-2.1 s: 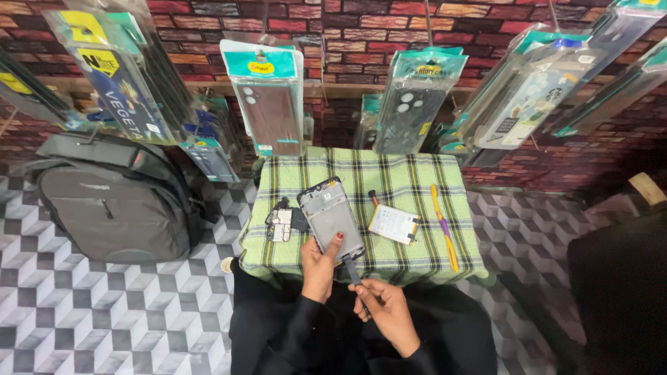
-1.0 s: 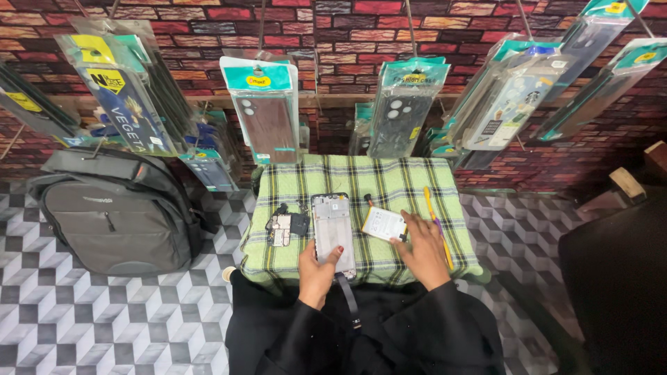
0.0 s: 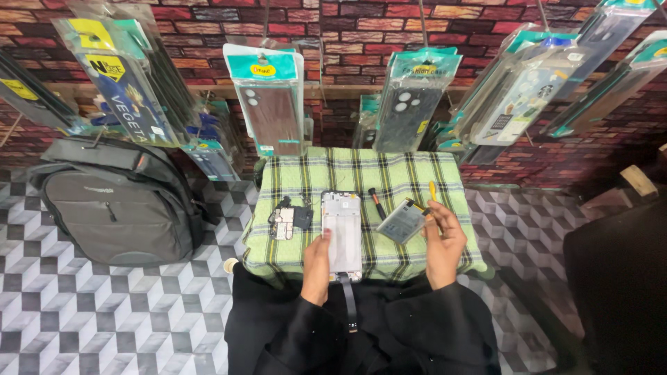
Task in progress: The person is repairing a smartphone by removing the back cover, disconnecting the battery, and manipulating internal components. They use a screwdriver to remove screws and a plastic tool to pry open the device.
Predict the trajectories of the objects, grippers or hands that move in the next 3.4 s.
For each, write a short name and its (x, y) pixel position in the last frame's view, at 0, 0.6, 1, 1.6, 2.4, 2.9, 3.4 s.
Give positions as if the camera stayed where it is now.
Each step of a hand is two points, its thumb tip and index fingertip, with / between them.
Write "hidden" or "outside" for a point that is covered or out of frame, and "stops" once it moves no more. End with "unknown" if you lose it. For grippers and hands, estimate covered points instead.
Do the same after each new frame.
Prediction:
opened smartphone frame with ribbon cable: (342, 235) (358, 243) (359, 247) (362, 247) stops
white phone battery: (402, 222) (363, 248) (359, 257) (361, 258) (367, 254) stops
left hand: (326, 232)/(340, 238) (317, 235)/(351, 239) (318, 236)/(351, 241) (356, 245)/(362, 245) (427, 344)/(438, 304) (393, 295)/(406, 274) (347, 238)/(347, 222)
right hand: (427, 218)/(429, 203) (386, 235)/(380, 225) (379, 241)/(376, 232) (374, 243)/(387, 215) (375, 236)/(368, 231) stops

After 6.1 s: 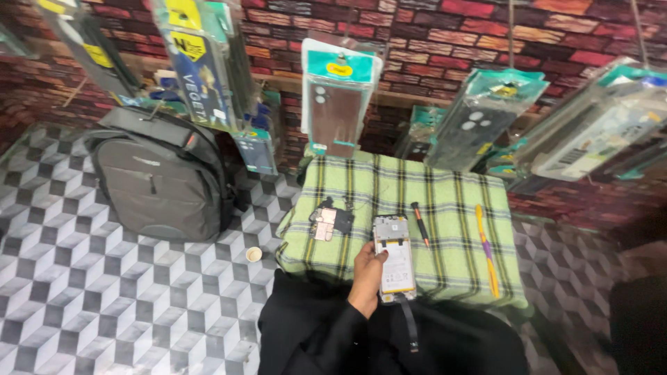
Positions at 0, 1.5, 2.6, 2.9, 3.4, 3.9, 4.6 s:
opened smartphone frame with ribbon cable: (394, 258) (395, 256) (409, 238) stops
white phone battery: (396, 268) (397, 265) (408, 249) stops
phone motherboard with metal shields: (324, 221) (445, 229) (426, 211) (412, 215) stops
left hand: (387, 250)/(388, 239) (388, 245)/(390, 234) (398, 227)/(405, 222) (398, 227)/(406, 221) (399, 229)/(406, 222) (398, 228)/(405, 222) (394, 220)/(404, 223)
right hand: outside (440, 235)/(450, 213) (442, 216)/(446, 209) (432, 222)/(438, 213) (434, 223)/(442, 210) (427, 222)/(431, 215) (424, 221)/(434, 208)

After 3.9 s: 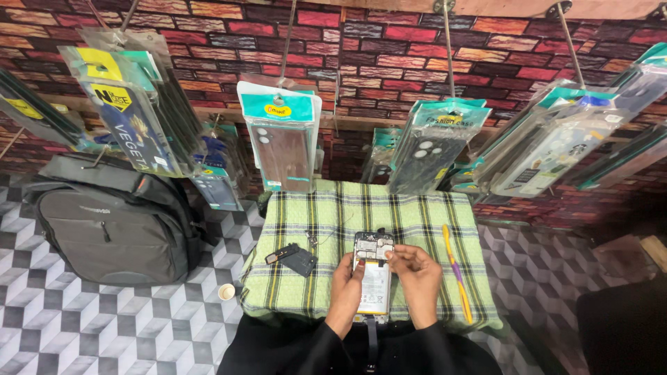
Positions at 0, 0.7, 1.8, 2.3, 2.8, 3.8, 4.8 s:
phone motherboard with metal shields: (373, 246) (374, 246) (402, 238) (384, 250) (379, 251) (385, 256) (385, 250)
right hand: (390, 256)/(394, 247) (386, 255)/(396, 239) (409, 246)/(415, 243) (405, 250)/(403, 236) (392, 258)/(398, 236) (378, 275)/(396, 239) (401, 253)/(403, 247)

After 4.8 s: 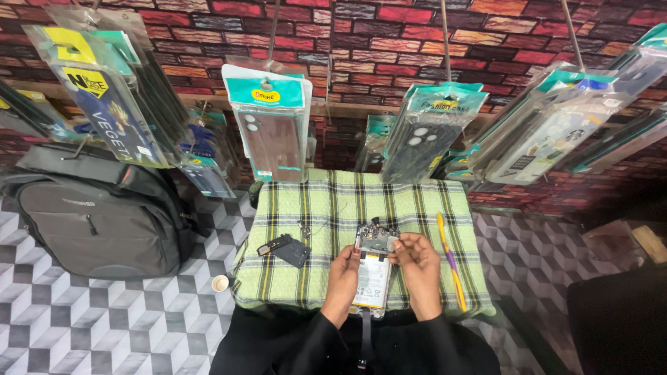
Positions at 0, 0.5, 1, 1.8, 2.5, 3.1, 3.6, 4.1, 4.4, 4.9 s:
left hand: (357, 250)/(369, 250) (357, 250)/(370, 249) (357, 251)/(369, 250) (357, 249)/(370, 250) (355, 248)/(368, 249) (352, 248)/(364, 246) (357, 249)/(366, 250) (406, 311)/(412, 318) (421, 328)/(423, 337) outside
right hand: (396, 243)/(398, 237) (394, 245)/(398, 235) (391, 246)/(400, 234) (400, 246)/(403, 229) (391, 250)/(399, 231) (384, 251)/(391, 229) (384, 249)/(379, 244) (387, 245)/(380, 242) (387, 246)/(381, 243) (402, 253)/(397, 248)

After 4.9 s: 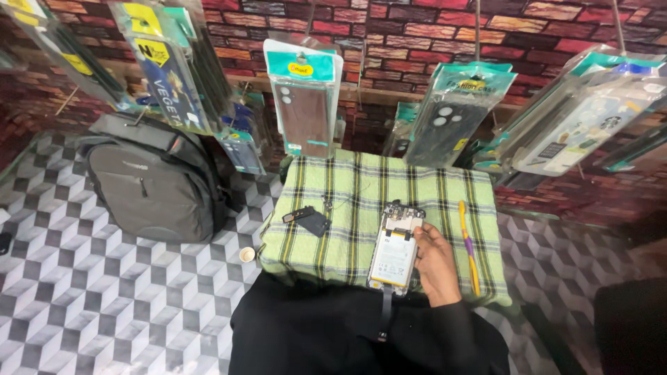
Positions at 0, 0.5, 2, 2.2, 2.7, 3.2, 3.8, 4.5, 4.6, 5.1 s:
opened smartphone frame with ribbon cable: (396, 250) (393, 248) (389, 252) (389, 254) (385, 257) (375, 247) (377, 249) stops
white phone battery: (393, 260) (390, 259) (388, 264) (387, 266) (385, 268) (374, 259) (376, 261) stops
phone motherboard with metal shields: (402, 220) (401, 218) (392, 224) (393, 225) (391, 228) (376, 219) (379, 222) (382, 226) stops
left hand: (445, 329)/(445, 339) (438, 339)/(435, 347) (385, 230)/(388, 223) (383, 230)/(386, 224) (378, 227)/(386, 226) (368, 221)/(373, 216) (371, 226)/(376, 220) (374, 231)/(379, 222) stops
right hand: (418, 231)/(413, 226) (415, 229)/(411, 225) (413, 230)/(406, 230) (407, 229)/(403, 231) (408, 229)/(401, 232) (392, 247)/(390, 220) (394, 238)/(390, 221) (393, 240)/(392, 226) stops

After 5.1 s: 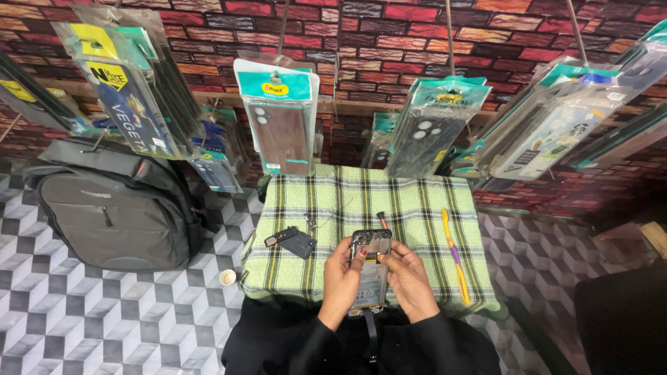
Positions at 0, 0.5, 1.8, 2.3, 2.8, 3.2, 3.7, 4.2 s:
left hand: (364, 250)/(367, 239) (365, 252)/(367, 240) (354, 246)/(359, 237) (363, 260)/(364, 243) (368, 260)/(368, 242) (370, 262)/(371, 243) (373, 261)/(372, 246) (372, 256)/(370, 245)
right hand: (382, 255)/(380, 243) (383, 258)/(381, 246) (365, 265)/(378, 233) (366, 268)/(372, 245) (376, 258)/(375, 245) stops

